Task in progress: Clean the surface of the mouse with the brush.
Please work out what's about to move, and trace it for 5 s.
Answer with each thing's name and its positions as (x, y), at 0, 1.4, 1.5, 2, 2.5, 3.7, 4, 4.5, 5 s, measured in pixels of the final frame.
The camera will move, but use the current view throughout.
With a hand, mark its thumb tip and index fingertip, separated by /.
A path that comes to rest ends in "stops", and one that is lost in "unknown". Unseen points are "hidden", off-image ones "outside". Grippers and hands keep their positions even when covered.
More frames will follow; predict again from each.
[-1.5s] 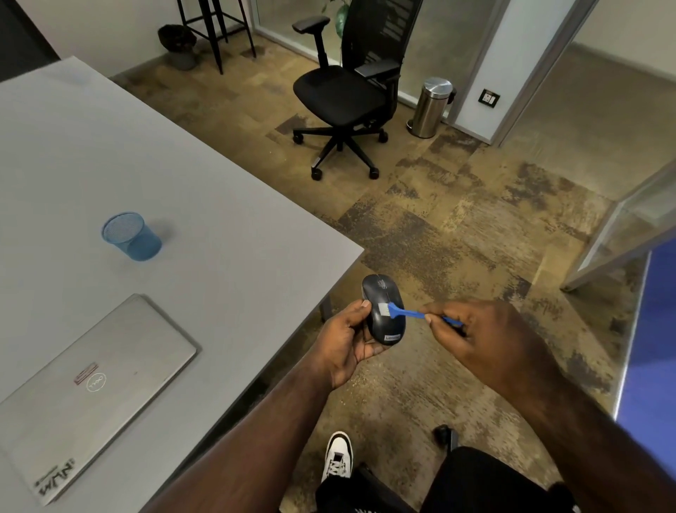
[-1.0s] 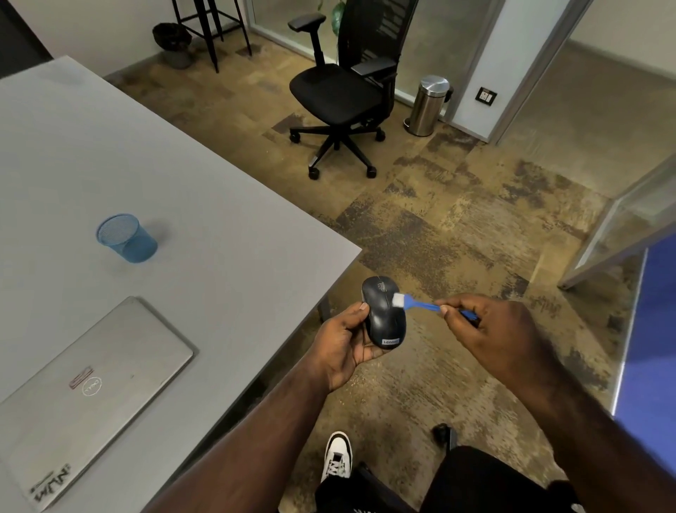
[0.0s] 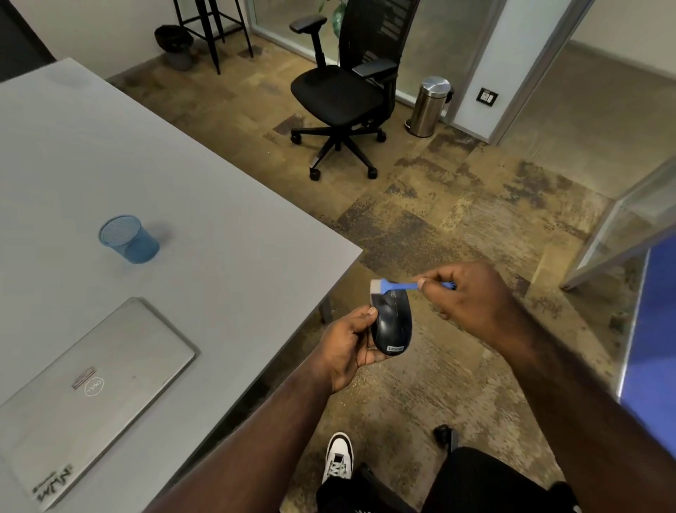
black computer mouse: (391, 318) (390, 319) (388, 318) (390, 319) (392, 320) (371, 308) (374, 304) (371, 302) (377, 305)
small blue brush: (410, 286) (436, 269) (426, 276) (419, 289) (432, 273) (420, 340) (412, 357) (448, 312) (423, 303)
left hand: (374, 314)/(392, 307) (372, 316)/(392, 310) (371, 315)/(390, 309) (373, 315)/(391, 309) (376, 316)/(395, 310) (354, 307)/(373, 303) (356, 302)/(374, 298) (353, 300)/(371, 293) (357, 304)/(377, 297)
right hand: (422, 279)/(414, 282) (445, 263)/(442, 262) (437, 271)/(428, 266) (435, 285)/(425, 286) (444, 270)/(438, 266) (436, 345)/(422, 334) (422, 360)/(407, 347) (457, 316)/(449, 309) (434, 310)/(424, 301)

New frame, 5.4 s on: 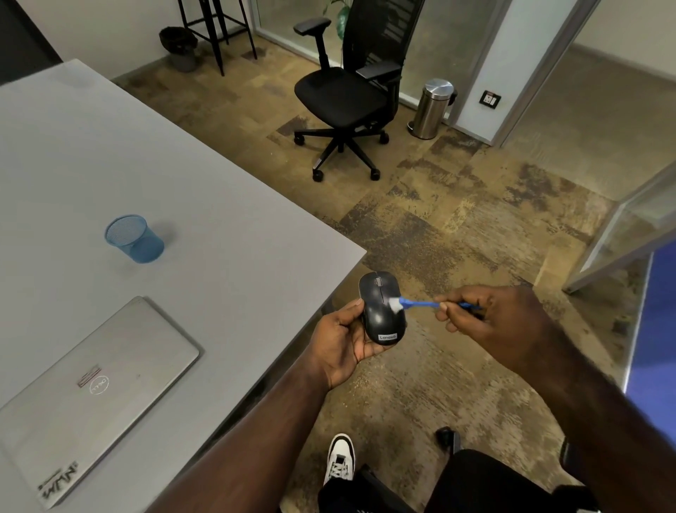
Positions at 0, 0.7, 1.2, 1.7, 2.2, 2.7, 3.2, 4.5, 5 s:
small blue brush: (430, 305) (441, 277) (430, 283) (428, 335) (408, 334) (415, 285) (416, 307) (419, 320) (425, 305)
left hand: (363, 306)/(383, 301) (371, 308)/(391, 304) (367, 308)/(386, 303) (354, 297)/(378, 294) (365, 301)/(381, 295) (379, 304)/(393, 300) (379, 305)/(393, 304) (371, 304)/(388, 303) (373, 309)/(383, 307)
right hand: (446, 307)/(436, 300) (455, 280)/(446, 272) (441, 285)/(430, 277) (441, 333)/(431, 330) (417, 329)/(407, 324) (427, 281)/(419, 281) (427, 300)/(422, 305) (432, 316)/(421, 308) (434, 302)/(425, 297)

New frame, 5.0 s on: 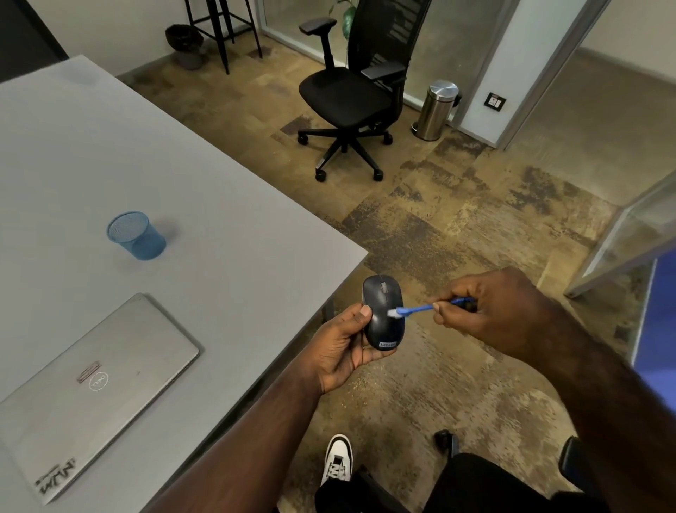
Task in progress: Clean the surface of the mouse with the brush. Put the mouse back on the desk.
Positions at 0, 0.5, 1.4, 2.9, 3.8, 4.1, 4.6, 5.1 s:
black computer mouse: (383, 312) (372, 305) (375, 305) (238, 296) (220, 287) stops
small blue brush: (427, 308) (424, 329) (420, 280) (246, 267) (222, 265) (221, 266) (222, 258) (139, 211)
left hand: (374, 311)/(384, 309) (360, 305)/(378, 299) (359, 302)/(385, 296) (233, 297)/(224, 292) (218, 288)/(210, 293) (219, 287)/(210, 289) (204, 281)/(198, 290) (84, 307)/(57, 299)
right hand: (436, 305)/(427, 300) (432, 327)/(425, 331) (432, 285)/(424, 274) (256, 276)/(249, 281) (233, 271)/(229, 275) (231, 270)/(230, 275) (232, 258)/(235, 265) (151, 203)/(150, 202)

